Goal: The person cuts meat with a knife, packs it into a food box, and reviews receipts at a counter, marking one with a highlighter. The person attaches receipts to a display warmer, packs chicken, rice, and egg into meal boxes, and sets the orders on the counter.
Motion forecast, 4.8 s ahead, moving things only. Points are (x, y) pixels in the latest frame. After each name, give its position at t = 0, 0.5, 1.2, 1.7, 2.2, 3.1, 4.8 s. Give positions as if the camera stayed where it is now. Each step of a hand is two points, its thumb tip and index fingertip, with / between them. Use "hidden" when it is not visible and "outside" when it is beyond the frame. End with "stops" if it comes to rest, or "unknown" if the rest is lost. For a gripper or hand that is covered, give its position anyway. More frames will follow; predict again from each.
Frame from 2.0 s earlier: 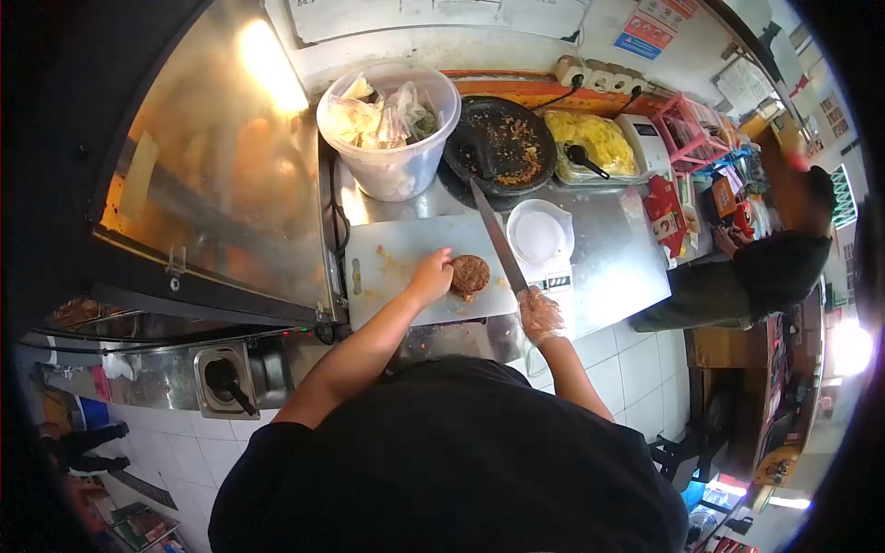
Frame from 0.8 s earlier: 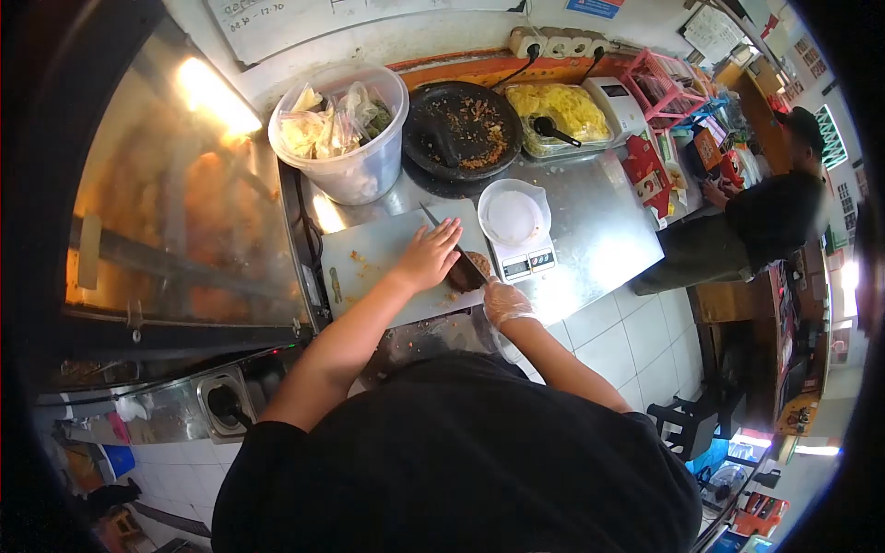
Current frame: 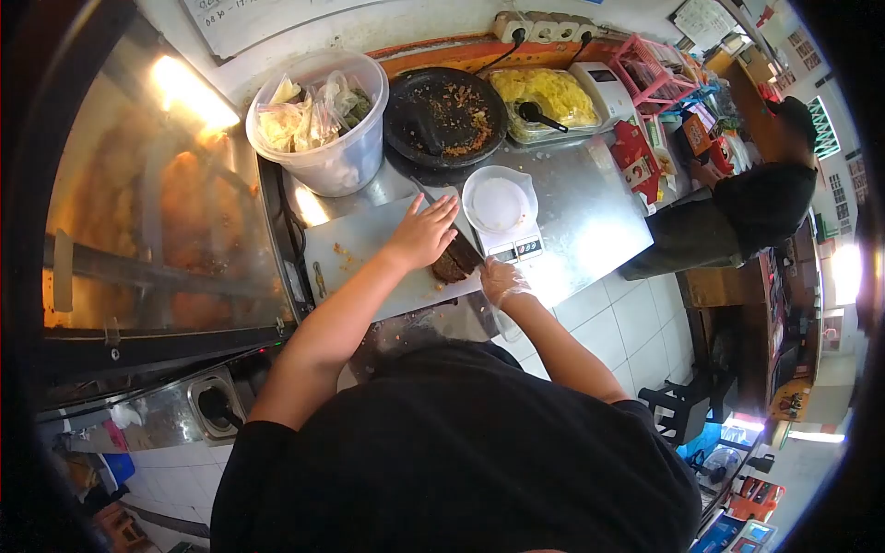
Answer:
long kitchen knife: (460, 238) (458, 242) (451, 242) (433, 253) (427, 250) (337, 253) (337, 253)
brown meat patty: (454, 260) (454, 260) (454, 260) (454, 260) (454, 260) hidden (431, 268)
right hand: (485, 269)/(490, 269) (481, 267)/(490, 271) (471, 263)/(480, 266) (461, 282)/(469, 283) (453, 276)/(462, 272) (388, 276)/(383, 233) (431, 284)/(430, 247)

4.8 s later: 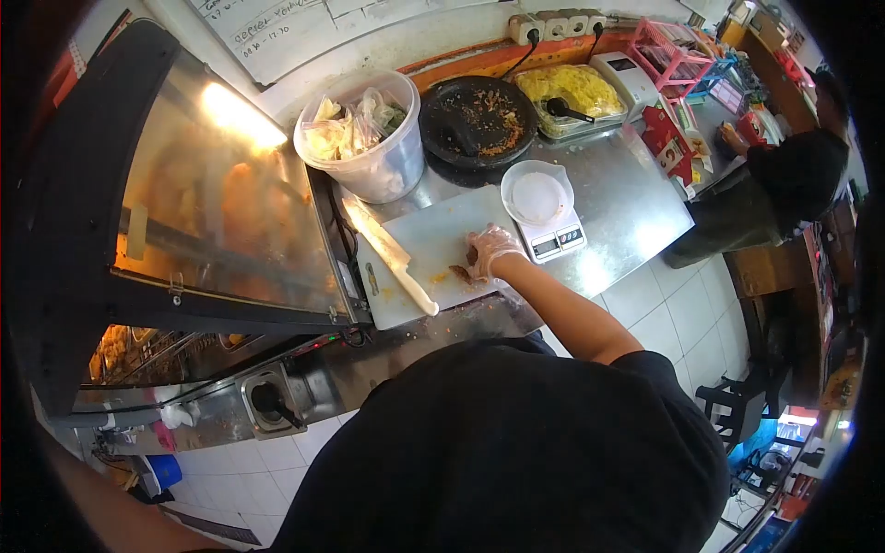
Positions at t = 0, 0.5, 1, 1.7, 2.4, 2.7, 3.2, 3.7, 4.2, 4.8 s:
brown meat patty: (474, 259) (489, 265) (442, 290) (417, 300) (393, 345) (393, 345) (431, 288) (519, 264) (743, 260) (737, 189)
white, green and orange food box for sliced meat: hidden (426, 282) (421, 323) (406, 321) (414, 327) (414, 327) (416, 299) (476, 248) (748, 228) (743, 165)
right hand: (476, 275)/(474, 241) (481, 256)/(478, 248) (431, 292)/(423, 273) (454, 274)/(459, 253) (373, 197)/(426, 142) (396, 233)/(420, 179) (426, 255)/(404, 250) (532, 241)/(517, 232) (756, 270)/(754, 260) (753, 198)/(750, 193)

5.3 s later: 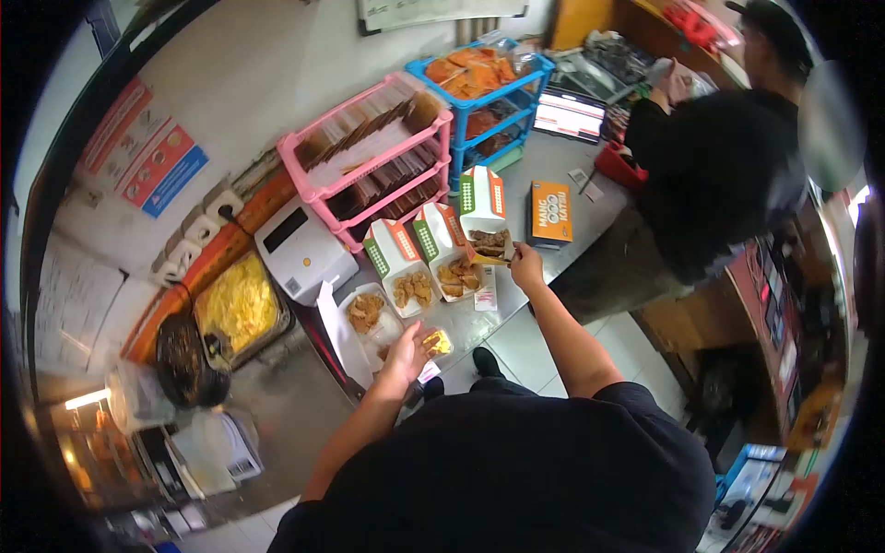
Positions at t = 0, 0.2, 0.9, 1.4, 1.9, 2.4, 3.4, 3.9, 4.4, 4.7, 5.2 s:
white, green and orange food box for sliced meat: (485, 217) (483, 217) (485, 223) (485, 223) (508, 210) (520, 211) hidden hidden hidden hidden hidden
food box with fried chicken and rice: (401, 270) (401, 270) (401, 270) (403, 262) (426, 250) (429, 252) hidden hidden hidden hidden hidden
food box with fried chicken pieces: (447, 253) (447, 253) (447, 253) (447, 252) (467, 238) (468, 238) hidden hidden hidden hidden hidden
small white and pink paper slip: (485, 299) (485, 299) (487, 297) (503, 286) (519, 275) (535, 264) hidden hidden hidden hidden hidden
left hand: (419, 321)/(427, 321) (420, 308)/(427, 312) (423, 306)/(425, 309) (428, 299)/(425, 297) (453, 289)/(448, 285) (449, 306)/(459, 304) (602, 361)/(600, 368) (706, 349)/(698, 352) (718, 277)/(713, 283) (722, 274)/(715, 277) (718, 310)/(698, 329)
right hand: (515, 253)/(513, 245) (519, 245)/(515, 238) (503, 293)/(500, 285) (504, 297)/(501, 284) (520, 281)/(517, 262) (539, 299)/(536, 291) (647, 440)/(646, 439) (697, 437)/(694, 437) (788, 355)/(785, 355) (806, 333)/(804, 330) (837, 305)/(836, 301)

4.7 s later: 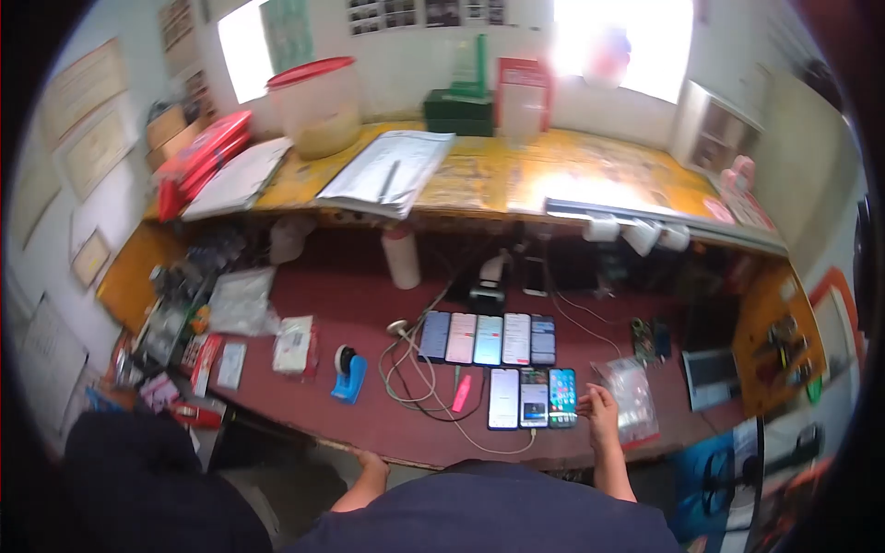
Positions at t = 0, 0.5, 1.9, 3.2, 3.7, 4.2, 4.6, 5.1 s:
printed order receipt: (602, 228) (602, 228) (601, 234) (598, 241) (602, 234) (610, 99) (632, 82) (618, 79)
left hand: (345, 443)/(365, 435) (368, 487)/(377, 507) (391, 534)/(391, 540) (391, 524)/(396, 528) (389, 522)/(393, 526) (391, 525)/(393, 527) (397, 543)/(401, 546) (393, 545)/(396, 548)
right hand: (595, 388)/(588, 385) (647, 260)/(642, 253) (609, 242)/(620, 243) (617, 228)/(613, 222) (621, 221)/(614, 217) (620, 93)/(619, 82) (629, 78)/(633, 83) (621, 73)/(619, 73)

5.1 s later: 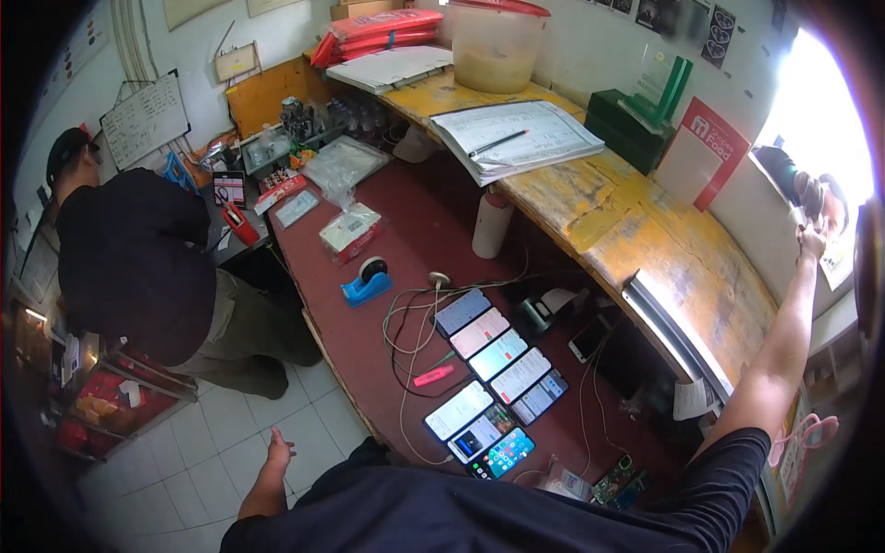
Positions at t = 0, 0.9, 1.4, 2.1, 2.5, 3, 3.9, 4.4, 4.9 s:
curled order receipt: (690, 400) (690, 400) (690, 400) (690, 400) (690, 400) (690, 400) (690, 400) (690, 400) (675, 381)
long receipt strip: (556, 300) (565, 298) (557, 269) (407, 325) (462, 372) (499, 433) (543, 498) (544, 502) (600, 438)
short torn receipt: hidden hidden hidden hidden hidden hidden hidden (694, 486) (727, 461)
left hand: (272, 426)/(277, 430) (253, 373)/(259, 380) (266, 320)/(274, 331) (369, 363)/(386, 346) (337, 403)/(342, 388) (320, 431)/(323, 412) (525, 497)/(515, 498) (609, 496)/(649, 444) (676, 421)/(693, 375)
right hand: (809, 214)/(807, 213) (560, 293)/(582, 297) (577, 253)/(585, 257) (433, 295)/(439, 286) (539, 346)/(544, 328) (647, 460)/(655, 436) (647, 467)/(650, 450) (695, 503)/(741, 496) (735, 471)/(745, 463)

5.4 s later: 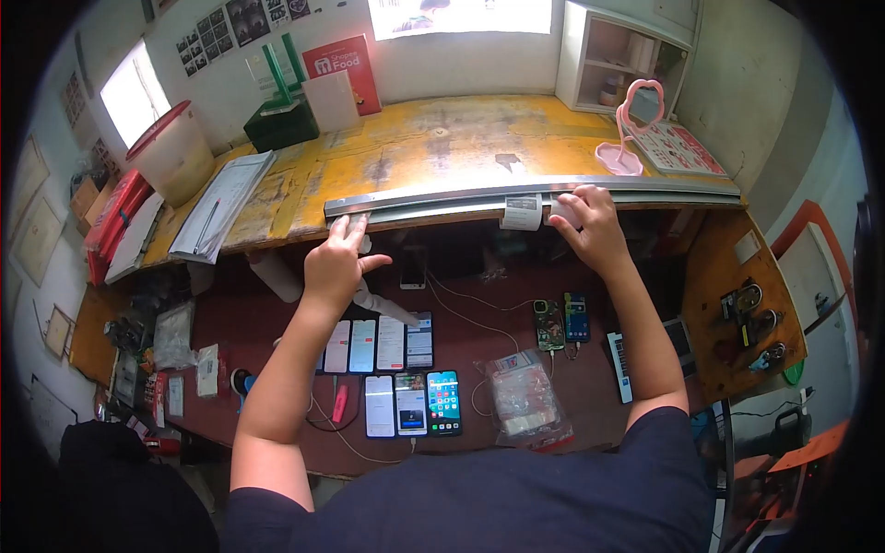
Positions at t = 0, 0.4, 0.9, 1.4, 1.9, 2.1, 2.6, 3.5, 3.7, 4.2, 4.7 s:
curled order receipt: (521, 212) (521, 212) (444, 227) (390, 226) stops
long receipt strip: (379, 303) (397, 353) (457, 294) (346, 306) (335, 372) (306, 388) (219, 425) (307, 403) (392, 399) (427, 361) (491, 264)
short torn receipt: (564, 212) (565, 210) (497, 219) (428, 222) stops
torn receipt with QR code: hidden hidden hidden hidden hidden hidden hidden hidden hidden (510, 261) (498, 233)
left hand: (386, 257)/(360, 217) (488, 263)/(468, 210) (453, 248)/(424, 214) (368, 246)/(341, 217) (345, 390)/(348, 373) (302, 391)/(314, 389) (186, 366)/(206, 370) (314, 427)/(309, 416) (364, 416)/(370, 419) (471, 342)/(444, 285) (516, 261)/(489, 210)
right hand: (554, 222)/(567, 198) (562, 220)/(572, 196) (486, 236)/(496, 204) (388, 279)/(400, 227) (324, 316)/(321, 294) (291, 316)/(292, 299) (242, 313)/(249, 278) (327, 323)/(328, 311) (443, 307)/(437, 296) (504, 248)/(501, 238) (477, 230)/(476, 217)

